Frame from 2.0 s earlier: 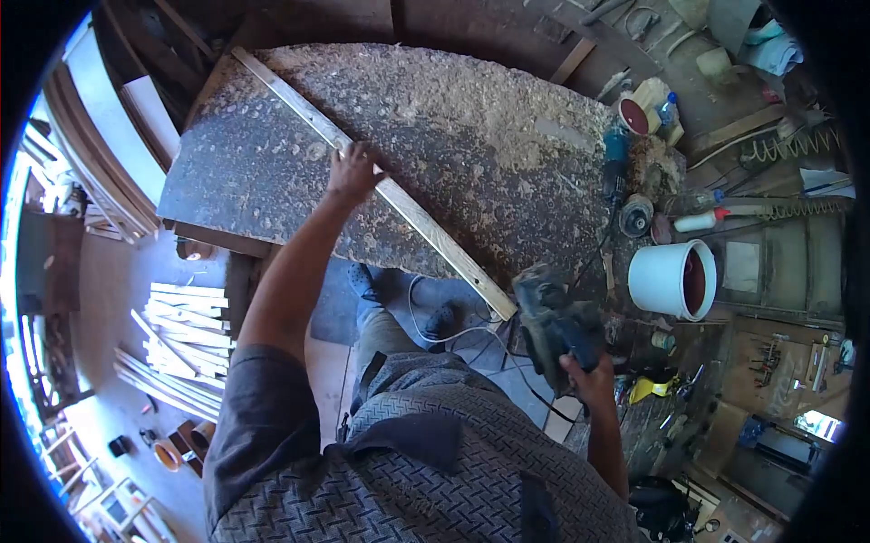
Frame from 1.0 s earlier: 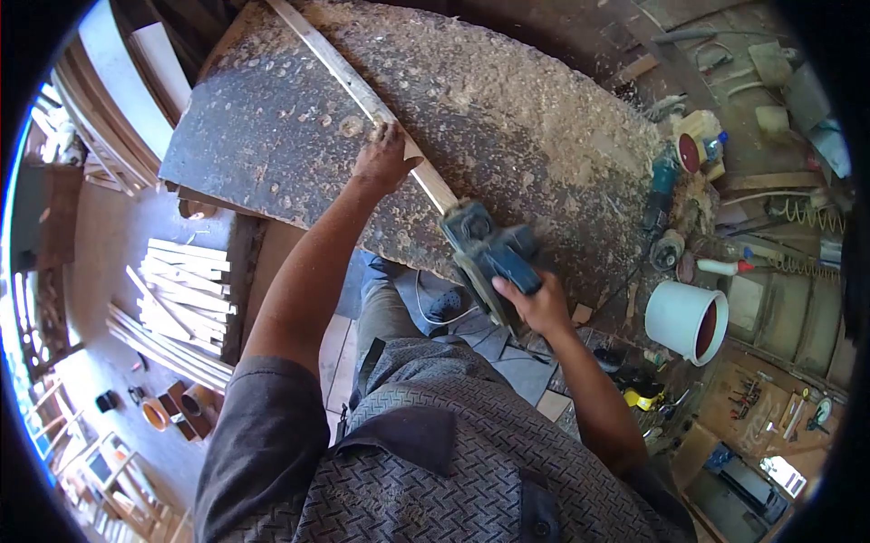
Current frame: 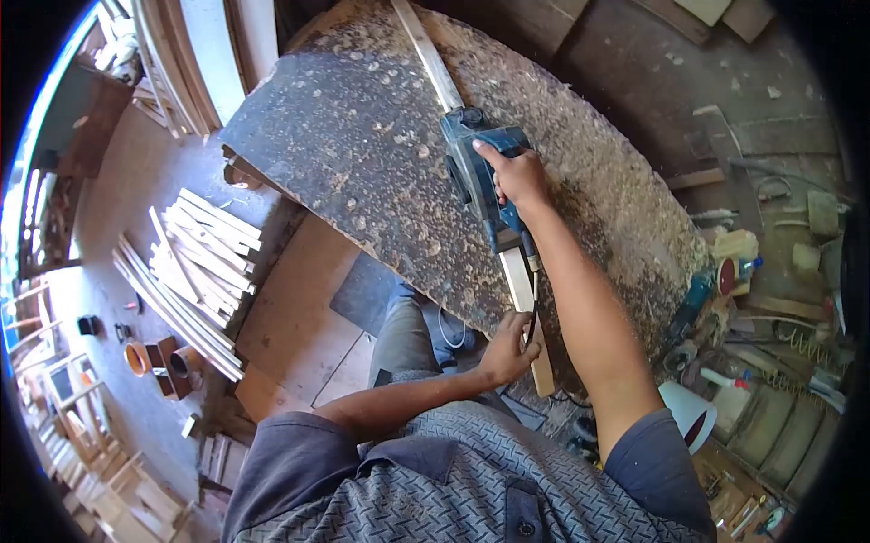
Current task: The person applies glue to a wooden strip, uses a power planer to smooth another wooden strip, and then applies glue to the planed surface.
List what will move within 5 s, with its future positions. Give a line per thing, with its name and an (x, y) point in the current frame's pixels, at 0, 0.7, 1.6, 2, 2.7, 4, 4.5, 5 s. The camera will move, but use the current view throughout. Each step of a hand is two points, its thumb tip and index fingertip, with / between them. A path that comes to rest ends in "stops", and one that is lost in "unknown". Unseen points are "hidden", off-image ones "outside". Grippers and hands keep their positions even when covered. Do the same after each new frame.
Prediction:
long wooden strip: (487, 204) (491, 193) (504, 247) (484, 195) (447, 109) (487, 214) (481, 203) (482, 192)
blue power planer: (487, 174) (481, 155) (473, 158) (447, 96) (402, 15) (613, 432) (575, 425) (559, 350)
left hand: (536, 342)/(534, 317) (535, 333)/(552, 322) (531, 408)/(545, 401) (499, 316)/(508, 291) (375, 157)/(367, 138) (475, 216)/(496, 196) (485, 189)/(474, 145) (492, 191)/(472, 145)
right hand: (476, 145)/(497, 175) (467, 122)/(490, 156) (459, 125)/(480, 161) (433, 67)/(452, 90) outside/(405, 3) (629, 450)/(617, 455) (586, 447)/(578, 456) (573, 362)/(563, 382)

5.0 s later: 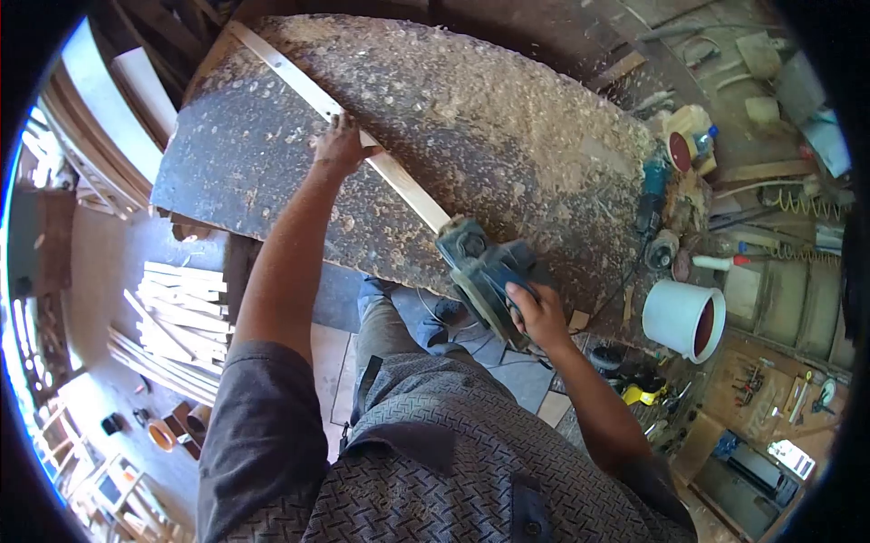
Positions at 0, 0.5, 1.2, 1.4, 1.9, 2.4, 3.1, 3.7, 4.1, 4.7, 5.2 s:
long wooden strip: (375, 155) (354, 135) (365, 158) (369, 149) (336, 134) (327, 113) (307, 109) (352, 133) (381, 167) (361, 145) (279, 92)
blue power planer: (492, 277) (391, 178) (304, 103) (291, 89) (283, 81) (462, 244) (331, 120) (277, 76) (295, 95) (270, 74) (239, 43)
left hand: (382, 149)/(351, 116) (344, 108)/(342, 114) (434, 253)/(438, 244) (435, 232)/(442, 213) (381, 219)/(382, 208) (319, 108)/(311, 98) (281, 114)/(281, 100) (397, 189)/(408, 163) (430, 227)/(434, 223) (437, 242)/(445, 233) (244, 145)/(233, 134)
right hand: (511, 285)/(513, 310) (393, 151)/(403, 181) (299, 60)/(311, 89) (283, 49)/(296, 75) (278, 49)/(294, 71) (490, 245)/(491, 269) (335, 89)/(347, 120) (271, 39)/(283, 59) (292, 60)/(310, 86) (268, 41)/(281, 62) (232, 11)/(242, 28)

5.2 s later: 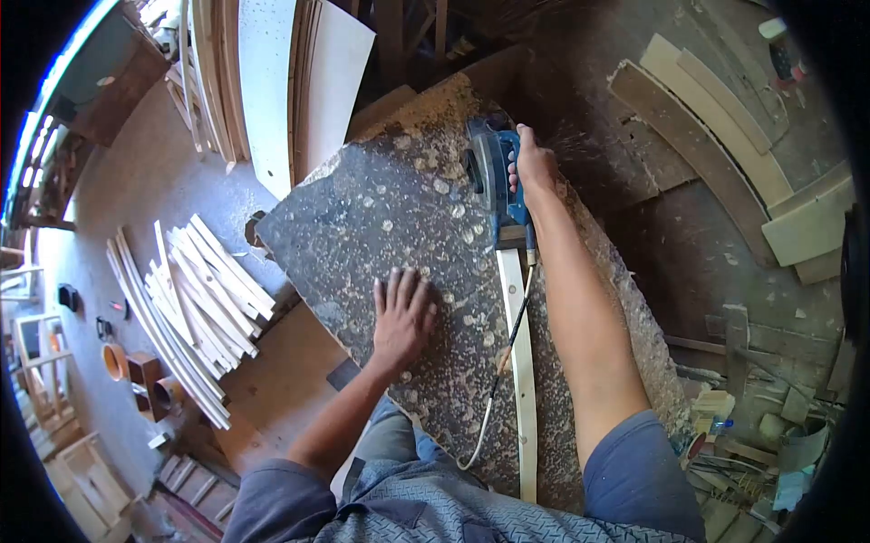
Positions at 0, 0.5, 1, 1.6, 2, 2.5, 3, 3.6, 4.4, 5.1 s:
long wooden strip: (515, 305) (515, 305) (528, 386) (532, 474) outside outside outside outside outside outside
blue power planer: (499, 176) (502, 176) (594, 530) (620, 514) (642, 449) (640, 444) (644, 460) (622, 514) (636, 470) (636, 470)
small flat wood scrap: hidden hidden hidden hidden hidden hidden hidden (680, 437) (680, 437) (667, 394)
left hand: (431, 307)/(424, 279) (436, 312)/(427, 281) (538, 415)/(505, 408) (537, 487)/(537, 474) outside/(512, 541) outside outside/(402, 535) outside/(369, 536) outside outside
right hand: (520, 124)/(513, 158) (507, 135)/(518, 156) (597, 536)/(598, 540) (633, 512)/(632, 514) (664, 442)/(665, 439) (667, 437)/(664, 432) (665, 451)/(662, 448) (642, 509)/(636, 508) (681, 463)/(685, 459) (660, 405)/(672, 395)

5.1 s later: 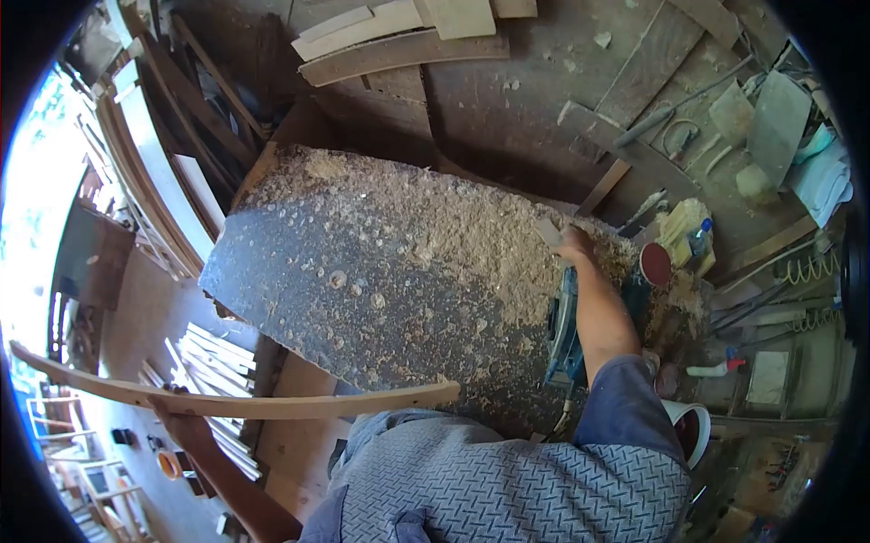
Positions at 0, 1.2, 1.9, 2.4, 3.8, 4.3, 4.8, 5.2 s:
long wooden strip: (204, 406) (210, 394) (171, 373) (178, 392) (177, 433) (175, 437) (172, 437) (139, 403)
blue power planer: (565, 326) (540, 339) (543, 330) stops
left hand: (149, 400)/(158, 387) (164, 385)/(166, 369) (150, 384)/(164, 363) (163, 364)/(167, 355) (160, 378)/(168, 368) (154, 387)/(164, 372) (147, 387)/(151, 367) (137, 380)/(125, 369)
right hand: (553, 249)/(568, 234) (537, 325)/(543, 342) (425, 459)/(419, 438) (436, 467)/(430, 439) (166, 515)/(204, 513) (149, 508)/(189, 510) (151, 518)/(193, 515) (324, 495)/(299, 446)

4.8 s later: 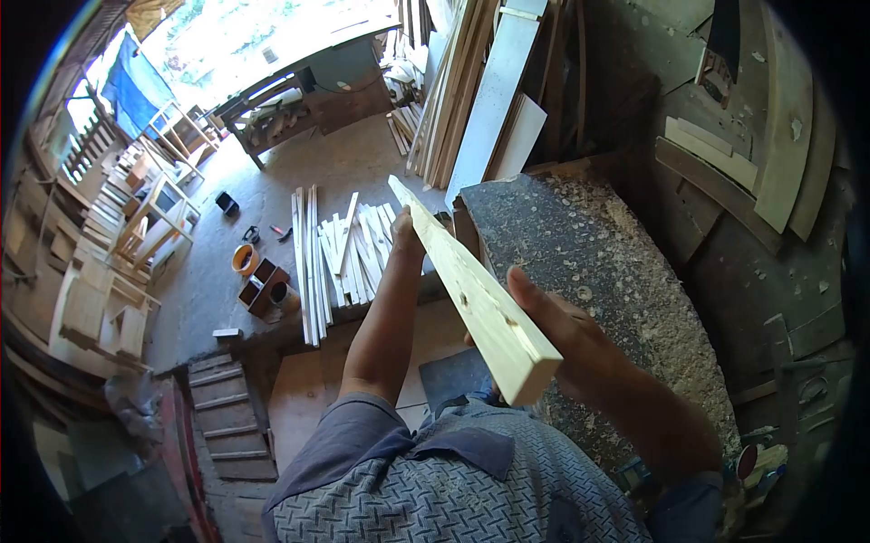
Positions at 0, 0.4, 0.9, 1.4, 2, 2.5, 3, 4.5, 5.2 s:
long wooden strip: (443, 250) (448, 202) (568, 153) (677, 184) (671, 160) (761, 290) hidden (592, 284) (577, 347)
blue power planer: (671, 443) (671, 443) (671, 443) (671, 443) (671, 443) (671, 443) (671, 443) (661, 501) (606, 535)
left hand: (404, 198)/(424, 193) (429, 185)/(422, 168) (595, 162)/(617, 162) (738, 210)/(743, 220) (738, 216)/(741, 227) (834, 309)/(827, 324) (802, 391)/(795, 371) (618, 269)/(614, 259) (600, 342)/(586, 333)
right hand: (515, 270)/(480, 318) (579, 406)/(569, 361) (585, 423)/(606, 398) (595, 452)/(621, 439) (596, 452)/(622, 442) (602, 464)/(628, 455) (613, 508)/(631, 505) (676, 509)/(675, 509) outside

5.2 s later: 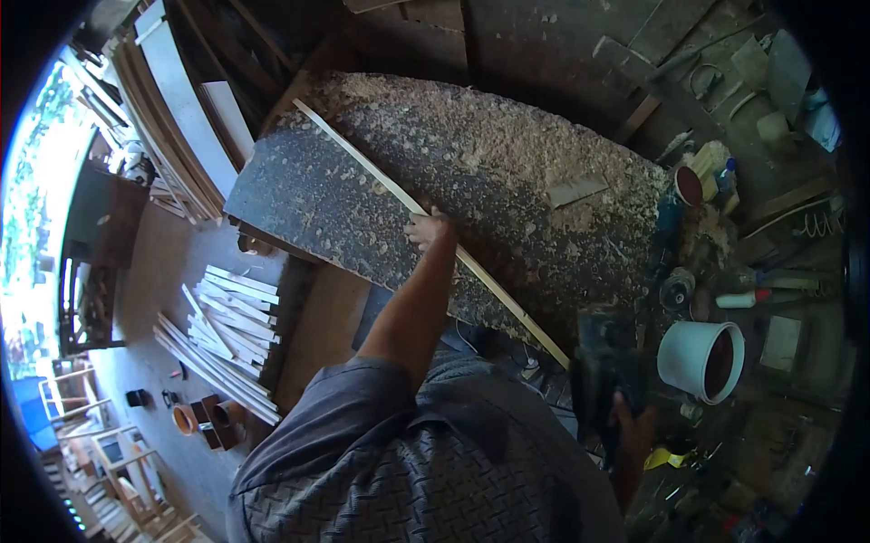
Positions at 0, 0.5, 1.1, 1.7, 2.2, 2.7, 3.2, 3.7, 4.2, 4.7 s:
long wooden strip: (430, 224) (412, 204) (415, 202) (417, 195) (417, 195) (417, 195) (417, 195) (425, 237) (428, 221) (441, 213)
blue power planer: (608, 369) (539, 325) (489, 285) (402, 203) (363, 171) (322, 130) (461, 229) (621, 287) (590, 247) (590, 247)
left hand: (434, 211)/(415, 216) (402, 192)/(376, 176) (398, 187)/(380, 171) (331, 195)/(330, 181) (349, 245)/(352, 237) (323, 256)/(326, 249) (408, 228)/(409, 248) (423, 233)/(430, 238) (435, 224)/(428, 235) (417, 210)/(426, 218)
right hand: (616, 397)/(623, 395) (538, 352)/(555, 349) (486, 307)/(509, 305) (391, 206)/(414, 210) (351, 162)/(372, 166) (305, 116)/(323, 123) (474, 232)/(490, 239) (626, 277)/(632, 287) (564, 330)/(579, 286) (556, 393)/(560, 375)

